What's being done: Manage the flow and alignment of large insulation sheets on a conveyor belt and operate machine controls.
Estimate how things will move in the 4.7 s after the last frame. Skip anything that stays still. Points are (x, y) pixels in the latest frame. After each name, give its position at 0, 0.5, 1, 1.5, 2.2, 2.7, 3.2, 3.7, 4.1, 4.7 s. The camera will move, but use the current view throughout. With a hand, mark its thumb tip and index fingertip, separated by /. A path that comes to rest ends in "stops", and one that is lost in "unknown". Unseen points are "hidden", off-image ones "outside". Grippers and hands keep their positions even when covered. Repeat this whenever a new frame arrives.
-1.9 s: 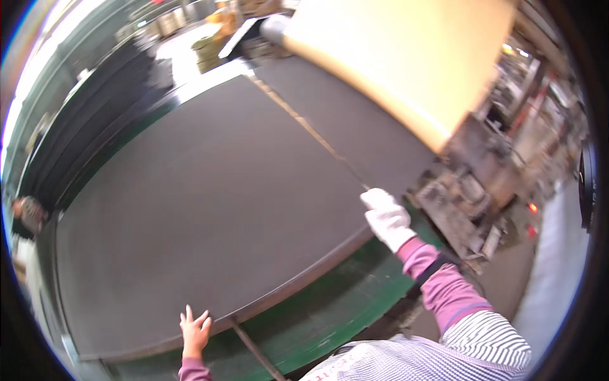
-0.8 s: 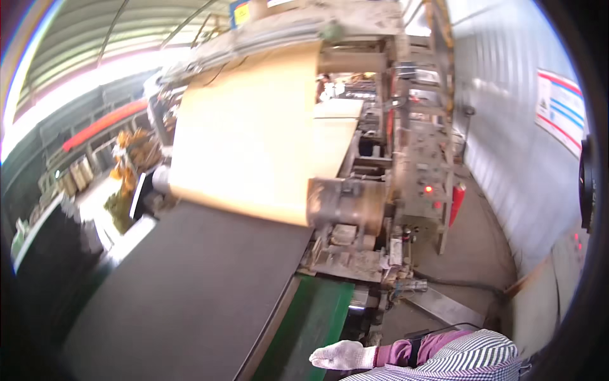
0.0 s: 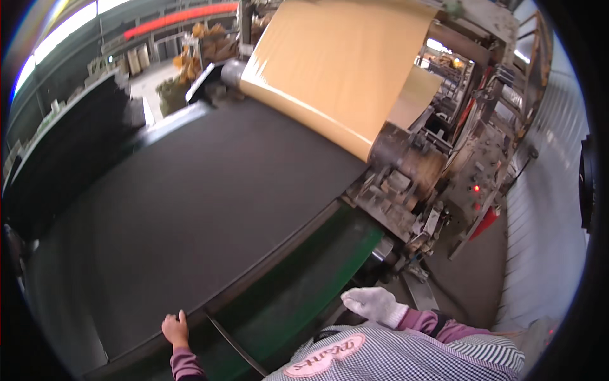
dark grey insulation sheet: (205, 214) (213, 206) (197, 206) (226, 186) (260, 151) (302, 131) hidden hidden hidden hidden
dark grey insulation sheet: (62, 305) (62, 305) (87, 288) (116, 261) (118, 271) (200, 194) (177, 214) (126, 264) (141, 254) (240, 184)
left hand: (179, 313)/(177, 322) (188, 307)/(187, 315) (155, 318)/(140, 314) (185, 315)/(170, 312) (188, 315)/(186, 313) (233, 289)/(224, 284) (241, 269)/(238, 270) (206, 290)/(204, 302) (190, 303)/(187, 313) (187, 303)/(186, 294)
right hand: (345, 303)/(344, 297) (342, 282)/(339, 279) (269, 254)/(262, 247) (229, 278)/(221, 262) (311, 210)/(299, 201) (312, 243)/(305, 235) (316, 273)/(309, 267) (257, 279)/(246, 276) (300, 270)/(293, 270) (446, 152)/(451, 138)

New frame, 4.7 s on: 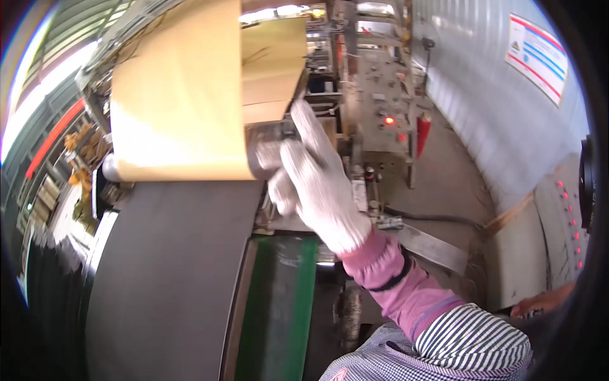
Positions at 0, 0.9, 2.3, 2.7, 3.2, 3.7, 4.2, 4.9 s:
dark grey insulation sheet: hidden outside (165, 296) (170, 271) (166, 266) (170, 264) (161, 294) (159, 298)
left hand: outside outside (224, 362)/(224, 362) (209, 366)/(208, 366) (204, 380)/outside outside outside outside
right hand: (289, 154)/(295, 121) (242, 287)/(236, 278) (283, 284)/(273, 276) (300, 97)/(295, 83) (297, 66)/(289, 56) (291, 49)/(285, 38) (277, 271)/(259, 264) (228, 323)/(222, 318)

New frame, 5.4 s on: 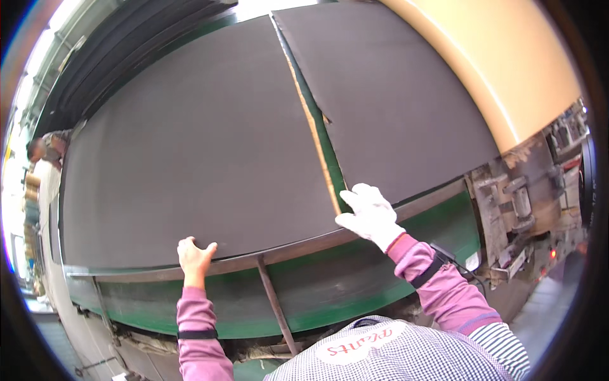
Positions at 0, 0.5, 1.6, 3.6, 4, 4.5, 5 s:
dark grey insulation sheet: (390, 100) (434, 94) hidden hidden hidden hidden hidden
dark grey insulation sheet: (195, 152) (258, 130) (321, 109) (337, 113) (367, 101) (395, 86) (515, 101)
dark grey insulation sheet: hidden hidden hidden (122, 181) (157, 164) (170, 179) (293, 118)
left hand: (213, 246)/(191, 238) (192, 252)/(190, 253) (241, 230)/(235, 223) (217, 229)/(198, 223) (229, 242)/(203, 234) (201, 247)/(194, 249) (254, 251)/(253, 240)
right hand: (346, 217)/(348, 196) (420, 183)/(415, 165) (399, 287)/(397, 287) (404, 241)/(403, 228) (318, 224)/(316, 199) (408, 184)/(400, 165) (440, 188)/(437, 174)

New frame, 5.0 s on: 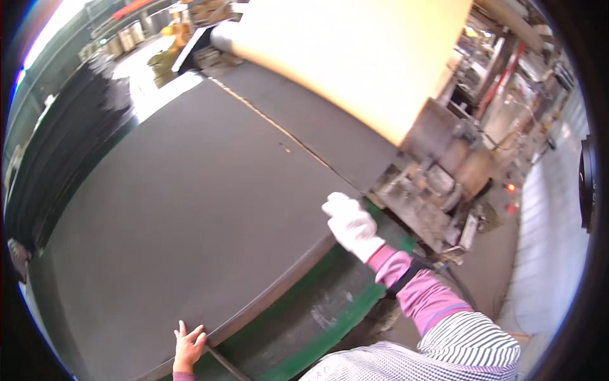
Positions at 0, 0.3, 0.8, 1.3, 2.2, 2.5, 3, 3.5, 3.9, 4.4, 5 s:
dark grey insulation sheet: (181, 219) (205, 205) (192, 194) (141, 265) (169, 241) (181, 229) (181, 229) (248, 159) (295, 136) (320, 101) hidden
dark grey insulation sheet: hidden hidden hidden hidden hidden hidden (87, 311) (101, 320) (149, 257) (191, 187) (151, 222)
left hand: (206, 336)/(202, 327) (248, 304)/(239, 295) (184, 320)/(184, 322) (224, 308)/(217, 316) (201, 322)/(202, 332) (181, 327)/(179, 327) (171, 348)/(153, 345) (160, 345)/(153, 352) (191, 348)/(186, 343) (224, 318)/(215, 309) (205, 321)/(198, 311)
right hand: (336, 219)/(328, 208) (347, 279)/(341, 267) (327, 313)/(324, 309) (293, 327)/(297, 331) (331, 293)/(333, 296) (315, 298)/(316, 298) (246, 290)/(237, 281) (289, 259)/(277, 237) (327, 222)/(316, 205) (338, 229)/(330, 221) (344, 337)/(345, 331)

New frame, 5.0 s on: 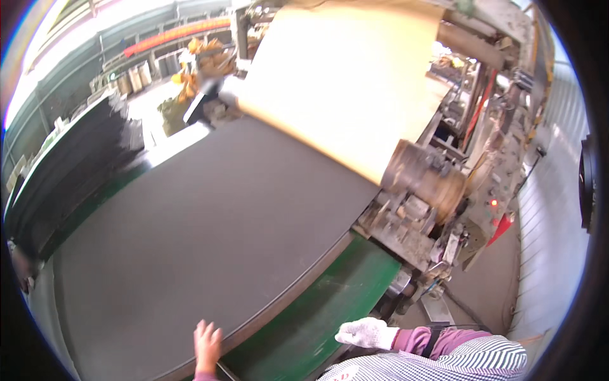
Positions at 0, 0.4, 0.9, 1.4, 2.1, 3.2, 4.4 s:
dark grey insulation sheet: (200, 238) (142, 295) (154, 286) (245, 229) (322, 191) hidden hidden
dark grey insulation sheet: hidden hidden hidden hidden (195, 262) (264, 197) (264, 197)
left hand: (219, 337)/(212, 329) (209, 333)/(201, 340) (189, 343)/(189, 348) (201, 346)/(199, 342) (258, 316)/(247, 310) (250, 291)/(243, 293) (243, 289)/(244, 277)
right hand: (341, 341)/(342, 337) (353, 341)/(356, 341) (361, 330)/(360, 330) (340, 344)/(344, 342) (342, 336)/(346, 336) (490, 191)/(490, 193) (486, 195)/(489, 195)

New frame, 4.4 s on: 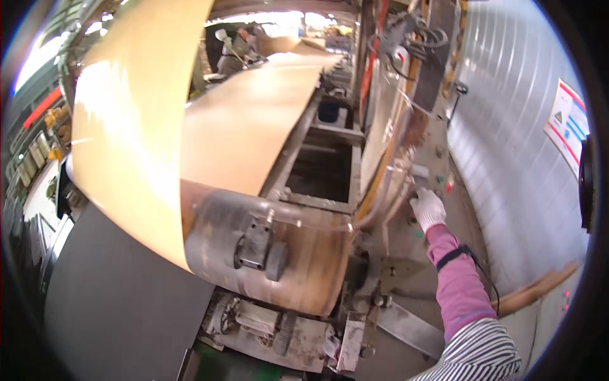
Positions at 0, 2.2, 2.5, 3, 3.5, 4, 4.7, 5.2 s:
left hand: outside outside outside outside outside outside outside outside/(162, 376)

